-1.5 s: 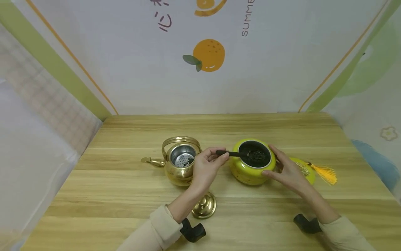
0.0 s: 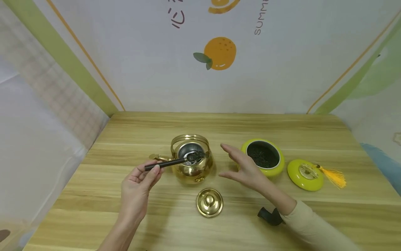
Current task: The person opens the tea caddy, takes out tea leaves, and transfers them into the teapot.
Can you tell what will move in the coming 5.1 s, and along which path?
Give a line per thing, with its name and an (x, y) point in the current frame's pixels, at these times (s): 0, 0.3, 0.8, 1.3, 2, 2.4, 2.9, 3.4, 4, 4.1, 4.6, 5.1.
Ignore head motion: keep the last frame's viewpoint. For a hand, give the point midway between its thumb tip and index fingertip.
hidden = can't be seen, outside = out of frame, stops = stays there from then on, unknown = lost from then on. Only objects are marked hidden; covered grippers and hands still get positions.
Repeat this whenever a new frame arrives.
black tea scoop: (175, 162) (167, 158) (170, 155) (176, 157) (169, 158) (166, 161) (151, 171) (131, 175) (136, 180) (139, 181) (144, 182) (144, 183)
left hand: (155, 165) (151, 163) (158, 162) (166, 166) (155, 166) (149, 166) (131, 177) (117, 181) (126, 190) (129, 194) (134, 198) (134, 197)
right hand: (218, 160) (206, 157) (199, 157) stops

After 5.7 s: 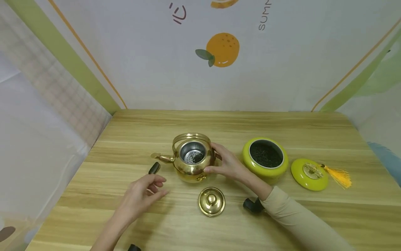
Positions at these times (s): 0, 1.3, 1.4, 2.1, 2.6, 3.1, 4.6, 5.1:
gold teapot lid: (212, 202) (208, 205) (204, 203) (188, 158) (194, 152) stops
left hand: (164, 188) (205, 203) (201, 200) (182, 155) (188, 149) stops

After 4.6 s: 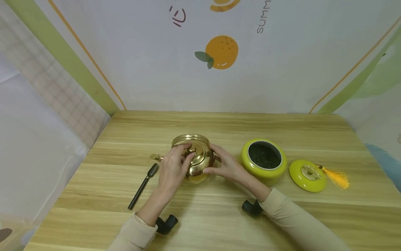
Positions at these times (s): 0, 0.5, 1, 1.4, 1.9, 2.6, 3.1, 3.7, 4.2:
yellow tea caddy lid with tassel: (308, 175) (308, 175) (308, 175) (308, 175) (308, 175) (308, 176) (308, 176) (308, 174) (305, 156)
left hand: (190, 150) (189, 152) (195, 159) (227, 163) (245, 159) unknown
right hand: (201, 157) (202, 158) (217, 170) (250, 169) (310, 158) (308, 173) (308, 174) (310, 170) (310, 152)

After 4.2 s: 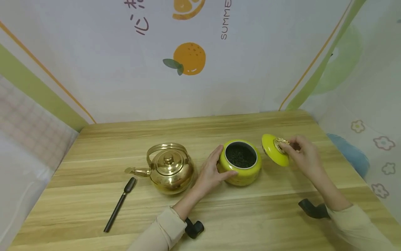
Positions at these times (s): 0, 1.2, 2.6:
yellow tea caddy lid with tassel: (276, 150) (241, 153) (240, 154)
right hand: (280, 146) (242, 148) (240, 150)

